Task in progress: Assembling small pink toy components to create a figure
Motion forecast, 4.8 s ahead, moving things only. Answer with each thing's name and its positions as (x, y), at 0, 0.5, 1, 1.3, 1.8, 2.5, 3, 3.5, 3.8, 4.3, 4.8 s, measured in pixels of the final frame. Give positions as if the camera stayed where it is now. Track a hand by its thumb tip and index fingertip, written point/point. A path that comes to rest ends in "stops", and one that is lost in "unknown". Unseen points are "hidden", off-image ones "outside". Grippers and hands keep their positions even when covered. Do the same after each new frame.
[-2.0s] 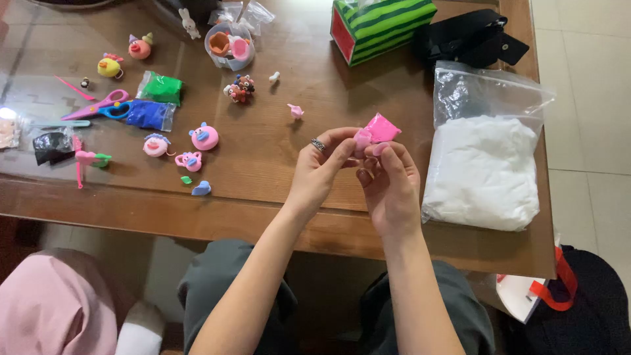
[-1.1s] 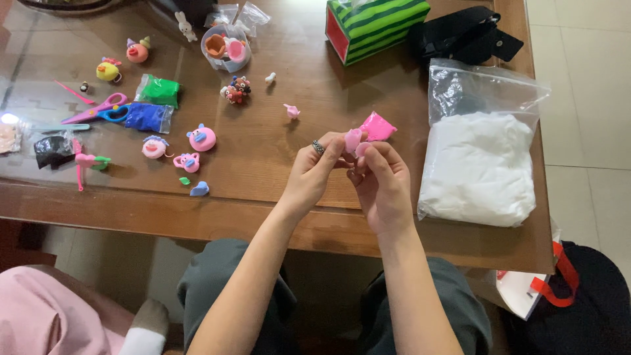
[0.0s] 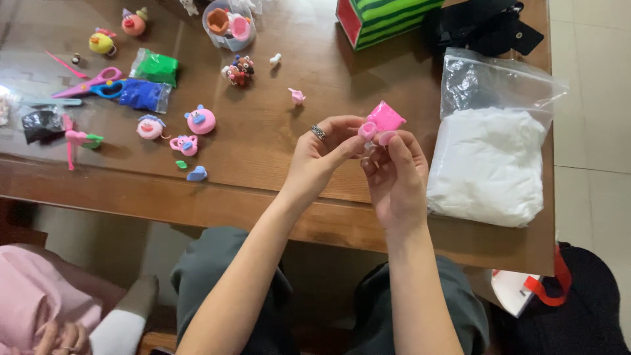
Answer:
pink clay flower bud: (368, 130) (368, 132) (371, 131) (371, 132) (373, 133) (370, 131) (372, 136) (370, 136) (368, 137) (373, 151) (368, 144)
left hand: (367, 138)/(367, 118) (369, 144)/(368, 121) (368, 139)/(370, 119) (367, 140)/(369, 119) (367, 140)/(369, 118) (366, 136)/(369, 118) (371, 148)/(374, 125) (367, 147)/(371, 126) (371, 148)/(372, 123) (378, 167)/(377, 136) (368, 158)/(356, 132)
right hand: (394, 136)/(387, 138) (378, 142)/(378, 140) (380, 139)/(380, 139) (377, 139)/(379, 140) (379, 139)/(381, 140) (371, 140)/(377, 138) (377, 137)/(380, 141) (372, 142)/(370, 129) (372, 142)/(373, 128) (392, 142)/(376, 139) (375, 148)/(365, 130)

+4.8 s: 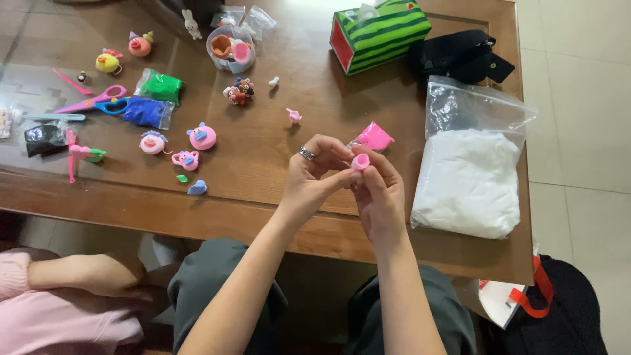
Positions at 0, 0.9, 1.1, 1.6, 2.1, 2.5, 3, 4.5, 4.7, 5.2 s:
pink clay flower bud: (361, 162) (354, 150) (351, 150) (339, 171) stops
light pink clay lump: (294, 115) (294, 115) (294, 115) (294, 115) (300, 115) (318, 134) (351, 167) hidden hidden hidden
left hand: (360, 175)/(349, 151) (354, 159)/(338, 154) (349, 158)/(332, 152) (301, 142)/(289, 109) (300, 121)/(296, 111) (328, 158)/(333, 149) (347, 201)/(348, 181) (345, 160)/(348, 153) (326, 145)/(331, 136) (333, 143)/(332, 135)
right hand: (367, 166)/(358, 149) (362, 155)/(353, 148) (353, 155)/(341, 156) (338, 181)/(344, 172) (336, 172)/(341, 157) (330, 157)/(332, 155) (362, 158)/(359, 175) (355, 152)/(356, 152) (400, 134)/(399, 138) (345, 150)/(349, 148)

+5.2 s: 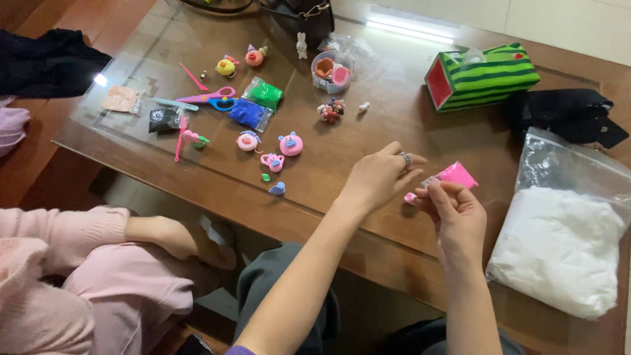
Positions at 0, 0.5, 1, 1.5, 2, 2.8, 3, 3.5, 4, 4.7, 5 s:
light pink clay lump: hidden hidden hidden hidden (413, 163) (426, 176) (423, 171) hidden hidden hidden (378, 171)
left hand: (419, 173)/(418, 166) (414, 172)/(416, 163) (415, 173)/(416, 164) (394, 170)/(390, 164) (409, 171)/(415, 158) (432, 186)/(438, 177) (425, 177)/(429, 167) (399, 169)/(395, 145) (412, 156)/(427, 136) (427, 170)/(438, 146) (322, 87)/(305, 56)
right hand: (430, 183)/(433, 181) (435, 182)/(433, 171) (443, 181)/(436, 171) (478, 180)/(452, 198) (457, 177)/(447, 176) (435, 179)/(437, 177) (443, 180)/(440, 180) (476, 166)/(483, 171) (439, 183)/(456, 182) (445, 180)/(439, 168) (493, 184)/(469, 200)

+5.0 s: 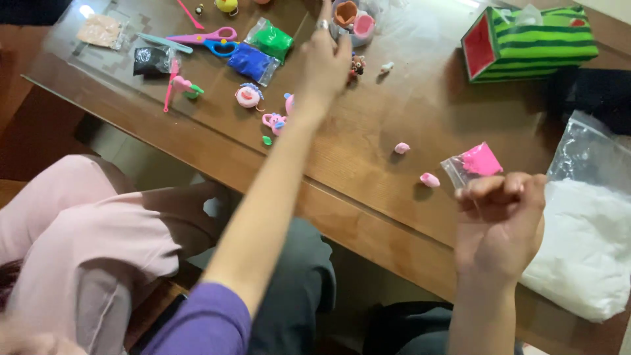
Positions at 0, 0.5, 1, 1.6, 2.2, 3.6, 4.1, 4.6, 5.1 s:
tiny pink clay petal: hidden hidden hidden (482, 186) hidden (420, 170) (460, 177) (500, 183) (490, 180)
left hand: (343, 38)/outside (306, 36)/(311, 19) (304, 37)/outside (308, 32)/(312, 15) (438, 120)/(461, 106) (377, 96)/(443, 65) (497, 187)/(510, 155) (493, 186)/(501, 181) (482, 185)/(479, 189)
right hand: (542, 179)/(508, 195) (513, 190)/(482, 210) (479, 182)/(467, 177) (503, 180)/(470, 194) (452, 185)/(450, 164) (415, 180)/(422, 159) (500, 182)/(498, 171) (503, 183)/(496, 172) (491, 180)/(494, 175)

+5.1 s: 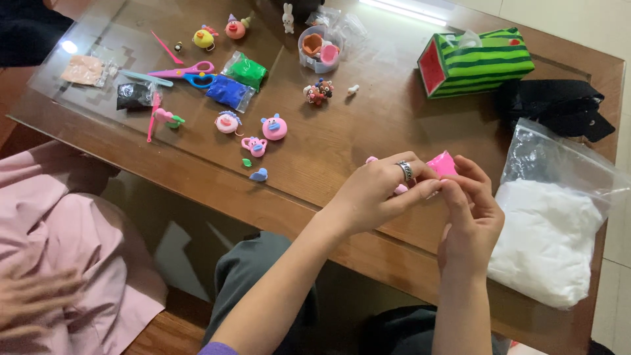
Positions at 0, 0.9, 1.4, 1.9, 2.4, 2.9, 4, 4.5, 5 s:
left hand: (434, 186)/(433, 190) (433, 187)/(433, 186) (432, 187)/(433, 190) (431, 186)/(426, 189) (434, 187)/(440, 177) (433, 191)/(436, 186) (436, 190)/(441, 183) (430, 187)/(428, 182) (430, 184)/(424, 186)

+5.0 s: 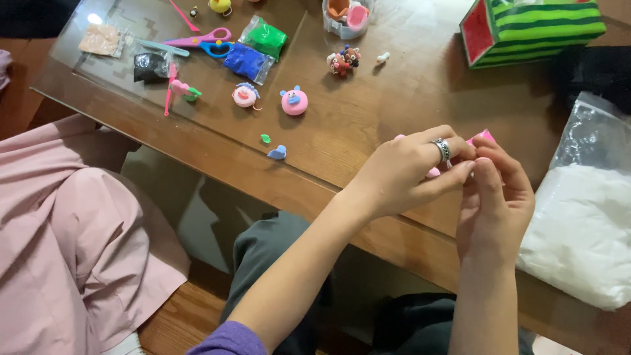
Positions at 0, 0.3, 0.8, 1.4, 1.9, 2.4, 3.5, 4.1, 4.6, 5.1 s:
tiny pink clay petal: (479, 160) (491, 161) (478, 161) (476, 162) (472, 159) (473, 160) (474, 159) (454, 152) (452, 160) (468, 163)
left hand: (471, 167)/(462, 169) (478, 172)/(483, 168) (474, 168)/(463, 171) (469, 171)/(470, 166) (464, 164)/(459, 167) (461, 167)/(463, 166) (456, 168)/(462, 163) (338, 121)/(311, 109) (391, 156)/(393, 119) (443, 176)/(457, 160)
right hand: (482, 163)/(483, 155) (495, 162)/(492, 157) (482, 163)/(481, 164) (484, 164)/(480, 163) (475, 162)/(474, 164) (478, 161)/(475, 162) (480, 163)/(482, 154) (461, 161)/(459, 166) (458, 159)/(459, 159) (478, 163)/(470, 158)

